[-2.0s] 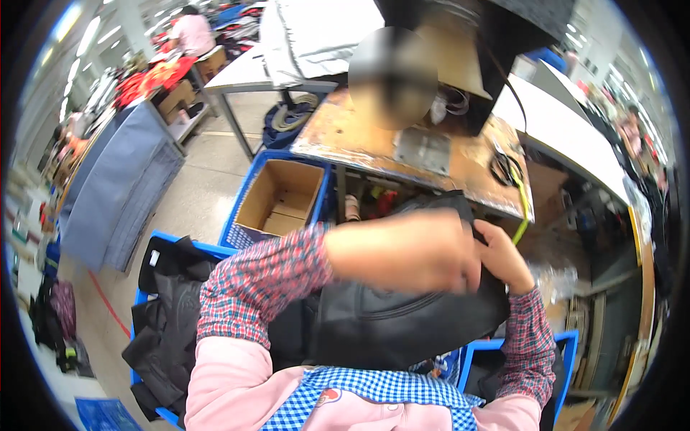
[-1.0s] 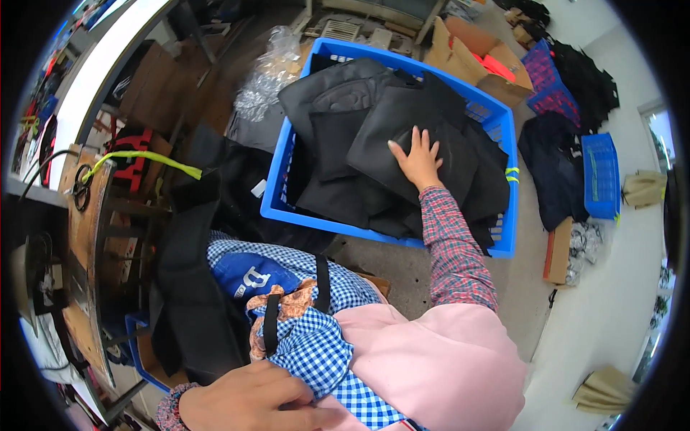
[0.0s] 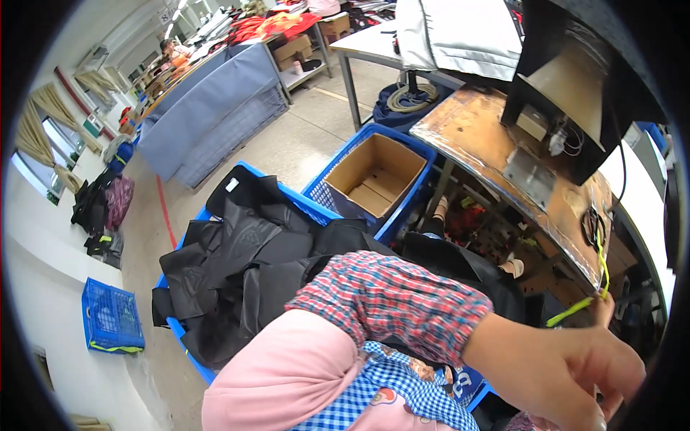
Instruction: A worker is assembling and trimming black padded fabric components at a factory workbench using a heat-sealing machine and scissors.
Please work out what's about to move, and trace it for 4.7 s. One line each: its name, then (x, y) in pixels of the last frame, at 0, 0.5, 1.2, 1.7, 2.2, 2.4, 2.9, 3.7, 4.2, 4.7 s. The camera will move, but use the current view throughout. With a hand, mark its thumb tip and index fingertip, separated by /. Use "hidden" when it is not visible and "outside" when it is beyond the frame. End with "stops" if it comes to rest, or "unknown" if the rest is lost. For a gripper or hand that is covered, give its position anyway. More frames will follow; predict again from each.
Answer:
black padded fabric assembly with mesh and embossed shield: (458, 267) (458, 267) (423, 298) (424, 299) (434, 273) (443, 269) (462, 288) (498, 208) (501, 202) (505, 200)
right hand: (596, 295)/(596, 290) (601, 234)/(602, 227) (480, 293)/(487, 271) (473, 285)/(480, 271) (495, 258)/(501, 254) (511, 252)/(515, 255) (518, 235)/(518, 237) (544, 162)/(543, 174) (543, 156)/(543, 164) (545, 151)/(546, 159)

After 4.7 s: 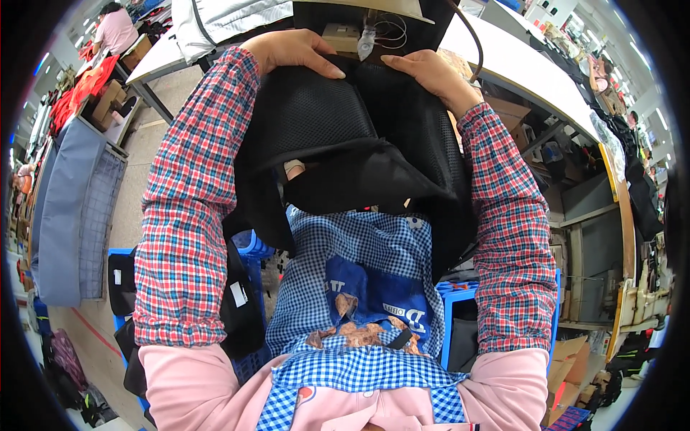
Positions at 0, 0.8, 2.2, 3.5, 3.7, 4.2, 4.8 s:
black padded fabric assembly with mesh and embossed shield: (361, 135) (370, 132) (392, 214) (411, 313) (441, 316) (425, 285) (389, 246)
black fabric panel strip: hidden hidden (243, 303) (327, 238) (310, 233) (268, 285) (253, 214)
left hand: (340, 78)/(327, 54) (329, 65)/(320, 46) (313, 233)/(315, 225) (422, 297)/(399, 288) (395, 284)/(368, 278) (348, 200)/(335, 203) (305, 91)/(291, 100)
right hand: (382, 60)/(388, 68) (398, 63)/(399, 60) (418, 258)/(412, 233) (457, 306)/(450, 272) (441, 305)/(422, 272) (389, 259)/(389, 247) (375, 143)/(390, 124)

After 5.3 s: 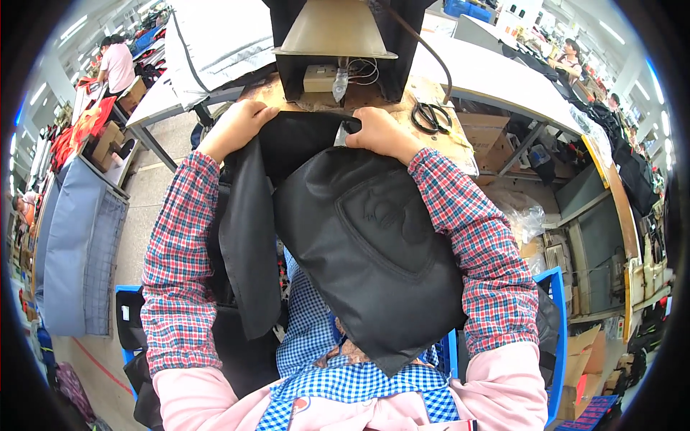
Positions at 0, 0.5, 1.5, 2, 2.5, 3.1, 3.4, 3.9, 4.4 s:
black padded fabric assembly with mesh and embossed shield: (372, 248) (367, 235) (369, 227) (371, 220) (416, 269) (361, 252) (306, 255) (329, 286) (296, 280)
black fabric panel strip: (250, 226) (253, 210) (257, 202) (258, 185) (200, 250) (160, 328) (247, 346) stops
left hand: (276, 110)/(265, 116) (274, 98)/(266, 107) (280, 81)/(275, 89) (264, 81)/(259, 90) (136, 167)/(150, 168) (80, 323)/(75, 321) (263, 328)/(221, 262) (281, 284)/(287, 275) (236, 257)/(257, 254)
right hand: (348, 141)/(357, 127) (342, 129)/(351, 115) (344, 117)/(356, 102) (358, 111)/(370, 103) (406, 176)/(410, 171) (357, 155)/(353, 162) (317, 158)/(323, 165) (322, 167)/(318, 176) (374, 299)/(355, 244)

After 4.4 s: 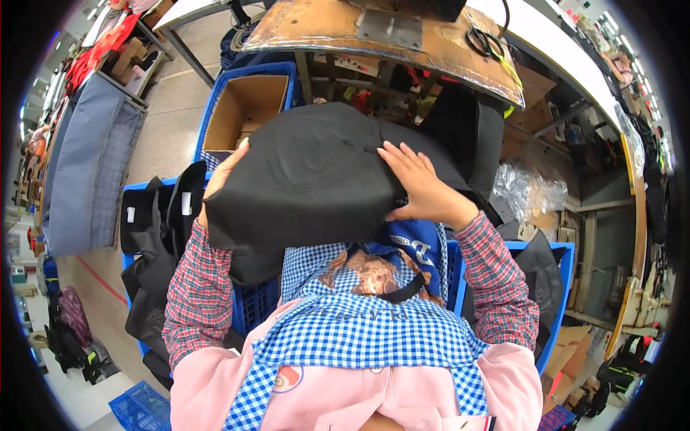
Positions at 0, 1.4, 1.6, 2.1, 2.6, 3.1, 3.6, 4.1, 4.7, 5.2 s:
black padded fabric assembly with mesh and embossed shield: (313, 178) (365, 115) (365, 102) (378, 144) (382, 141) (379, 139) (375, 134) (374, 135) (364, 131) (369, 150)
black-handled scissors with yellow strap: (483, 42) (483, 42) (483, 42) (480, 53) (521, 95) (478, 102) (478, 98) (483, 105) (497, 71) (500, 54)
left hand: (249, 145)/(273, 144) (352, 69)/(359, 61) (353, 57)/(357, 55) (363, 104)/(354, 87) (355, 106)/(358, 96) (347, 103)/(350, 96) (346, 101)/(350, 95) (344, 104)/(346, 103) (335, 104)/(337, 105) (345, 121)/(351, 111)
right hand: (393, 216)/(384, 150) (408, 87)/(427, 107) (403, 69)/(414, 94) (479, 54)/(488, 54) (505, 102)/(504, 85) (470, 146)/(471, 94) (470, 141)/(469, 91) (466, 137)/(471, 108) (484, 89)/(492, 71) (436, 68)/(439, 74)

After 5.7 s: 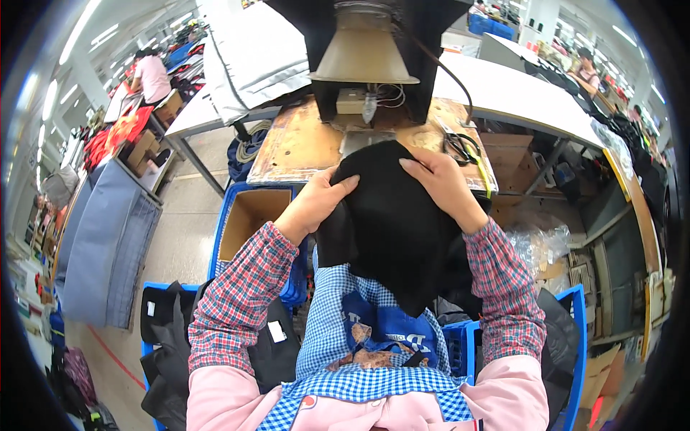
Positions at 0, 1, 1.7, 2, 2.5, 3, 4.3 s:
black padded fabric assembly with mesh and embossed shield: (394, 221) (383, 205) (386, 243) (379, 293) (360, 347) (387, 358) (376, 216)
left hand: (359, 179)/(363, 175) (344, 158)/(348, 157) (342, 226)/(344, 209) (334, 285)/(351, 259) (247, 321)/(254, 296) (303, 292)/(291, 231) (349, 158)/(352, 150)
right hand: (404, 164)/(410, 167) (376, 133)/(382, 131) (388, 185)/(392, 178) (445, 284)/(433, 254) (496, 315)/(495, 300) (399, 303)/(417, 317) (384, 141)/(378, 149)

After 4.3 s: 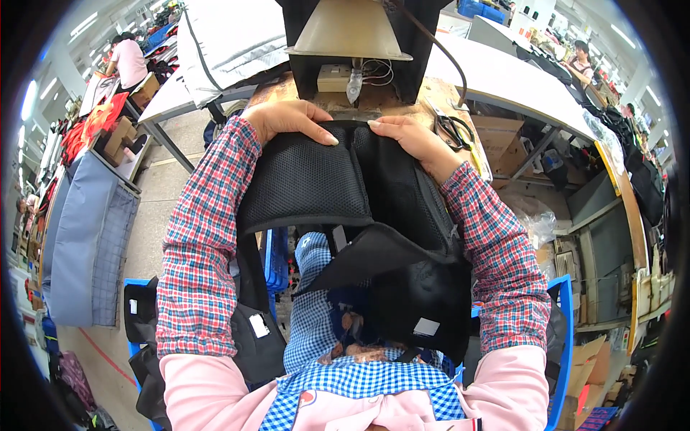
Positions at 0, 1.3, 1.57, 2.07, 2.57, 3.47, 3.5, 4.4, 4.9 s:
black padded fabric assembly with mesh and embossed shield: (361, 205) (366, 192) (368, 193) (363, 231) (341, 283) (351, 224) (352, 224) (353, 218) (356, 210)
left hand: (331, 143)/(334, 134) (332, 113)/(330, 106) (332, 109)/(329, 103) (296, 148)/(299, 149) (330, 247)/(319, 225) (327, 152)/(315, 151) (327, 150)/(315, 147) (324, 111)/(308, 115) (324, 100)/(309, 104)
right hand: (370, 125)/(363, 133) (371, 105)/(366, 107) (371, 104)/(365, 104) (401, 157)/(405, 162) (386, 292)/(396, 283) (375, 180)/(382, 182) (375, 177)/(379, 179) (367, 155)/(365, 148) (366, 127)/(363, 129)

